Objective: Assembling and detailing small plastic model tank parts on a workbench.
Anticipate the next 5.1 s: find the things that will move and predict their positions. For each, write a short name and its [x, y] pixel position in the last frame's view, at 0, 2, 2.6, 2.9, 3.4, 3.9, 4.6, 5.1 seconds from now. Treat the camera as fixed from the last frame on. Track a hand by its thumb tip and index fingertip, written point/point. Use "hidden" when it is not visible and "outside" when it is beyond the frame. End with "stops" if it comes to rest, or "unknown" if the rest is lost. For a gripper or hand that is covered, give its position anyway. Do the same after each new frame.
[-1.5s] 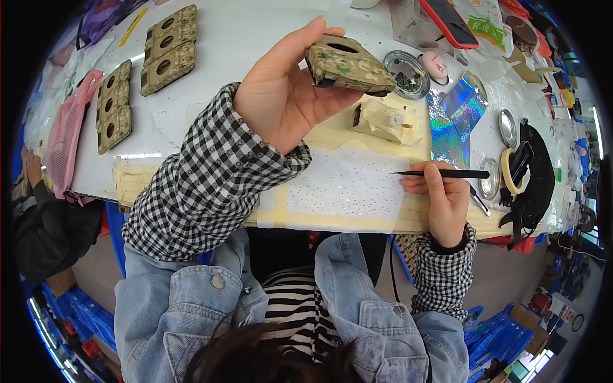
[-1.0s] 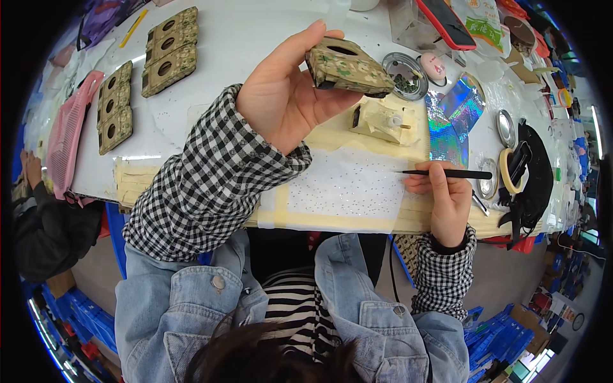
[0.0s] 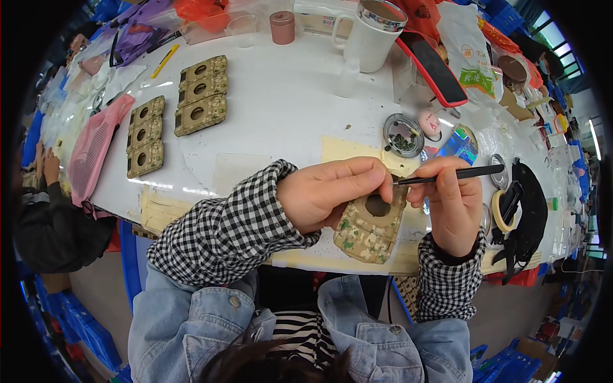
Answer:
camouflage model tank hull: [372, 220] hidden [372, 189] stops
black tweezers: [450, 175] [447, 177] [461, 204] [450, 203] [446, 204] stops
right hand: [447, 168]/[419, 172] [442, 166]/[417, 167] [445, 199]/[427, 188] [410, 203]/[403, 192] [403, 205]/[399, 189] stops

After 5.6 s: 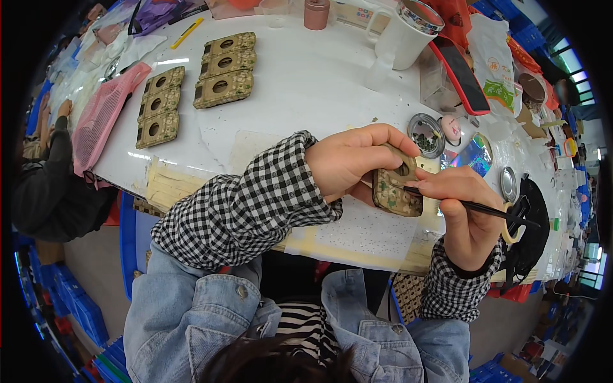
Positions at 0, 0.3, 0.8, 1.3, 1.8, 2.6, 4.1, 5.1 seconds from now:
camouflage model tank hull: [397, 181] [397, 181] [397, 181] [398, 177] [404, 142] hidden [398, 159] [393, 144]
black tweezers: [470, 205] [471, 204] [471, 204] [493, 207] [492, 221] [445, 206] [469, 196] [444, 245]
thin wooden glue applicator stick: hidden hidden hidden hidden [428, 184] [423, 179] [431, 169] [419, 181]
right hand: [434, 201]/[429, 187] [436, 200]/[431, 186] [436, 199]/[430, 186] [485, 205]/[463, 179] [479, 218]/[478, 200] [430, 188]/[438, 179] [455, 168]/[451, 164] [432, 235]/[444, 214]

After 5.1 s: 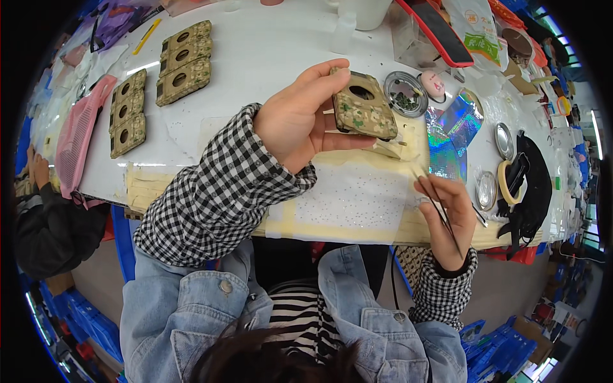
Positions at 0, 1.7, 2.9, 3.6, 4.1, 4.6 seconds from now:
camouflage model tank hull: [364, 104] [364, 106] [365, 106] [365, 107] [368, 113] [369, 117]
black tweezers: [439, 211] [431, 190] hidden [447, 187] [485, 140] [457, 125]
left hand: [340, 69]/[350, 70] [341, 67]/[353, 72] [346, 71]/[351, 72] [344, 69]/[354, 72] [346, 71]/[356, 77] [349, 74]/[360, 79]
right hand: [424, 201]/[435, 177] [414, 188]/[410, 189] unknown

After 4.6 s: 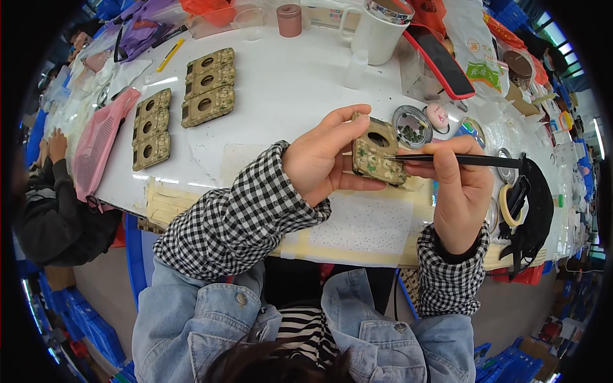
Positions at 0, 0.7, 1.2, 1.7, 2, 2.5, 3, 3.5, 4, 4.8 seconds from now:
black tweezers: [454, 159] [454, 160] [455, 160] [455, 160] [455, 160] [455, 160] [470, 166] [485, 172] [432, 197] [459, 178]
thin wooden glue applicator stick: hidden hidden hidden hidden hidden hidden hidden hidden [409, 171] [418, 155]

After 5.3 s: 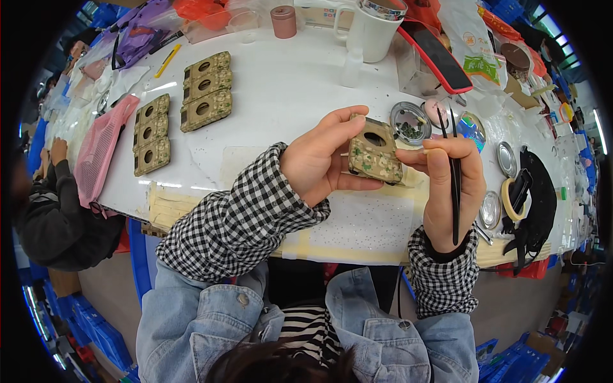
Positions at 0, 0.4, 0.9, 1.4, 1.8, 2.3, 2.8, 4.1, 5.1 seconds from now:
black tweezers: [454, 174] [475, 179] [437, 183] [427, 229] [422, 224] [422, 225] [427, 222] [435, 268] [486, 197]
thin wooden glue applicator stick: [414, 152] [442, 152] [413, 156] [411, 167] stops
right hand: [433, 150]/[428, 147] [456, 150]/[450, 145] [423, 162]/[428, 148] [415, 225]/[406, 218] [405, 221]/[395, 220] [404, 220]/[395, 221] [414, 215]/[401, 219] [408, 265]/[423, 234] [482, 189]/[449, 177]

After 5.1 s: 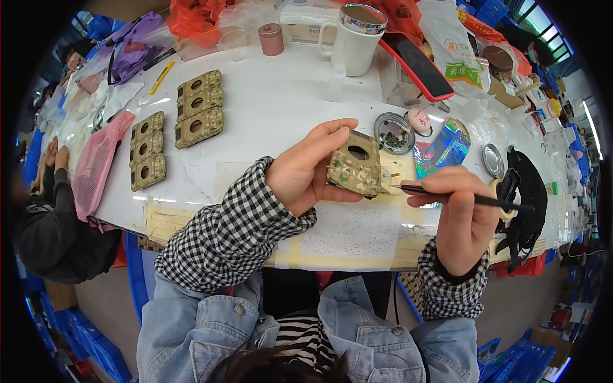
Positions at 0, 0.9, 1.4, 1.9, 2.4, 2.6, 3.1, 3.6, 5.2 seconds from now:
camouflage model tank hull: [355, 164] [358, 165] [360, 165] [359, 165] [361, 164] [354, 150] [351, 146] [348, 150] [350, 168]
black tweezers: [465, 197] [440, 168] [440, 170] [440, 170] [440, 168] [462, 160] [462, 180] [431, 191] [431, 177]
right hand: [460, 190]/[428, 182] [439, 156]/[405, 160] [438, 157]/[404, 161] [437, 158]/[404, 161] [443, 156]/[410, 155] [473, 155]/[439, 134] [454, 159]/[439, 161] [415, 179]/[415, 167] [406, 160]/[402, 157]

